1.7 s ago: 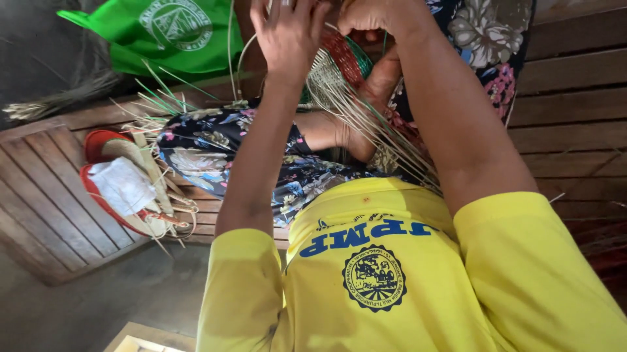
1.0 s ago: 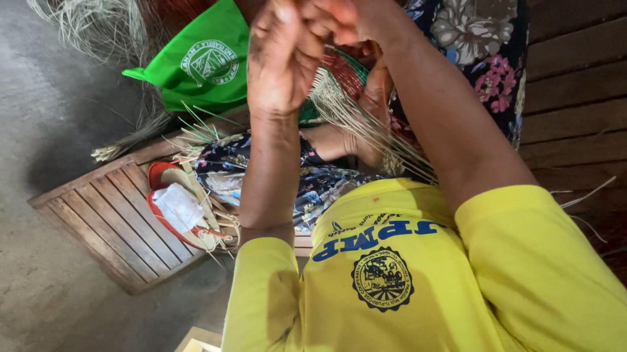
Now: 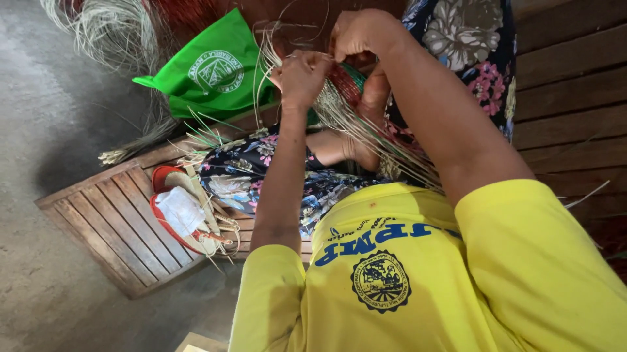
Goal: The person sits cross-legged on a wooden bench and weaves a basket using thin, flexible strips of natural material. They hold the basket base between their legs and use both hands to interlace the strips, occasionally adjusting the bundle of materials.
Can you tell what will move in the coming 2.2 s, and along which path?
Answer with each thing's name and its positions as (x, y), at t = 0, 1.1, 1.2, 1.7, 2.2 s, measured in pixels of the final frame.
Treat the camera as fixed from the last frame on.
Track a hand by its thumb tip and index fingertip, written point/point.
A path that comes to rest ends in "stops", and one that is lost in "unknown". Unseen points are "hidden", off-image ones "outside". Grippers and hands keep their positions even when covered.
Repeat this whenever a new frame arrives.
left hand: (327, 56)/(326, 64) (327, 55)/(323, 61) (325, 49)/(329, 59) (330, 40)/(333, 54) (339, 27)/(323, 58)
right hand: (340, 61)/(335, 59) (335, 56)/(333, 54) (334, 60)/(333, 53) (341, 45)/(344, 44) (343, 53)/(349, 59)

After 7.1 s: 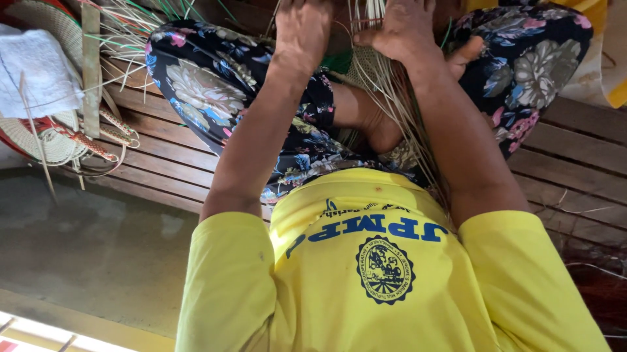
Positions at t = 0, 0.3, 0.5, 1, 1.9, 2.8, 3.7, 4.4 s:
partly woven basket with loose strips: (362, 57) (364, 60) (360, 64) (362, 67) (377, 52) (372, 65) stops
left hand: (316, 22)/(322, 1) (309, 41)/(307, 35) (304, 31)/(301, 20) (328, 76)/(322, 78) (134, 31)/(126, 29) (337, 30)/(346, 28) (351, 52)/(350, 47) (352, 46)/(352, 45)

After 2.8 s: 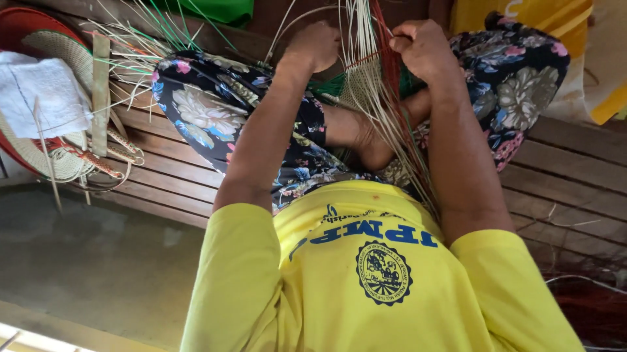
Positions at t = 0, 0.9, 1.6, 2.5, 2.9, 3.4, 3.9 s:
left hand: (333, 44)/(341, 41) (347, 64)/(345, 60) (348, 58)/(348, 57) (347, 59)/(343, 46) (342, 35)/(333, 29) (347, 46)/(349, 46) (351, 56)/(345, 57)

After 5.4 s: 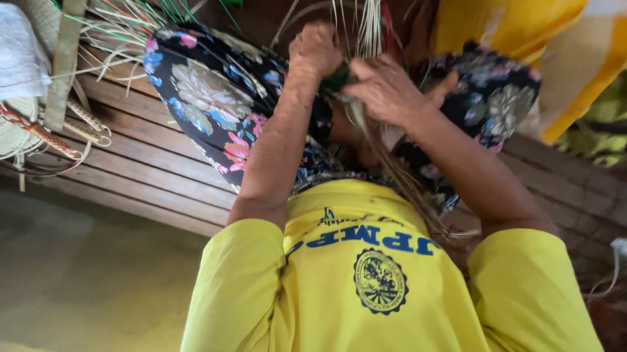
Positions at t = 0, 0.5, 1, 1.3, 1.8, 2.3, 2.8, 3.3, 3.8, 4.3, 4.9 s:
partly woven basket with loose strips: (360, 73) (359, 70) (351, 76) (346, 75) (353, 76) (356, 77) (352, 80) (353, 80) (345, 83) (354, 86) (349, 86)
left hand: (334, 47)/(333, 44) (333, 34)/(328, 29) (328, 35)/(325, 29) (330, 38)/(325, 37) (340, 47)/(330, 33) (348, 57)/(339, 38) (342, 55)/(341, 38) (344, 61)/(334, 56) (326, 56)/(320, 55) (344, 65)/(338, 59) (335, 50)/(336, 46)
right hand: (367, 88)/(351, 94) (366, 69)/(359, 47) (347, 61)/(359, 54) (346, 55)/(356, 52) (351, 69)/(367, 66) (347, 38)/(369, 50) (349, 62)/(362, 61) (353, 53)/(369, 56) (347, 63)/(356, 61) (352, 48)/(368, 54) (349, 70)/(355, 66)

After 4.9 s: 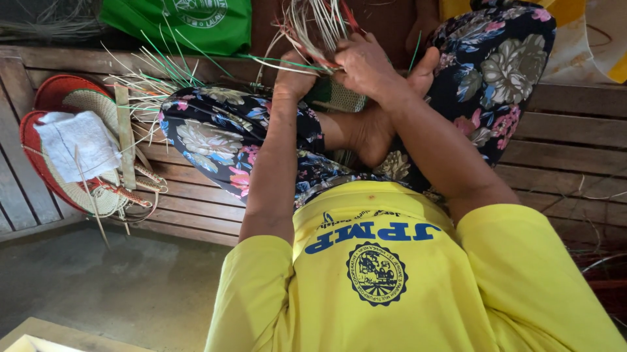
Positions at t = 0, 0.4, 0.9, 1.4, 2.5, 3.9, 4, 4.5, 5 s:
left hand: (321, 61)/(322, 55) (333, 68)/(320, 69) (325, 68)/(316, 68) (321, 66)/(323, 57) (335, 76)/(324, 68) (319, 82)/(320, 64) (329, 77)/(323, 63) (324, 75)/(318, 66) (321, 71)/(314, 72)
right hand: (335, 77)/(340, 71) (335, 63)/(341, 61) (334, 85)/(342, 78) (341, 77)/(341, 74) (337, 63)/(345, 65) (340, 83)/(344, 73) (341, 73)/(346, 70) (344, 80)/(354, 75) (340, 82)/(350, 76)

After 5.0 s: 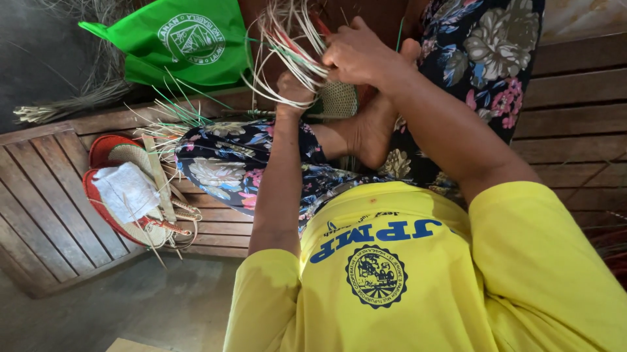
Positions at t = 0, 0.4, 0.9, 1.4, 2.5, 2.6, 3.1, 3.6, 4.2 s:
right hand: (329, 83)/(338, 75) (328, 67)/(333, 62) (332, 66)/(333, 61) (341, 76)/(353, 70) (338, 71)/(336, 65) (336, 72)/(337, 68) (330, 66)/(339, 62) (328, 62)/(327, 57) (337, 61)/(336, 61)

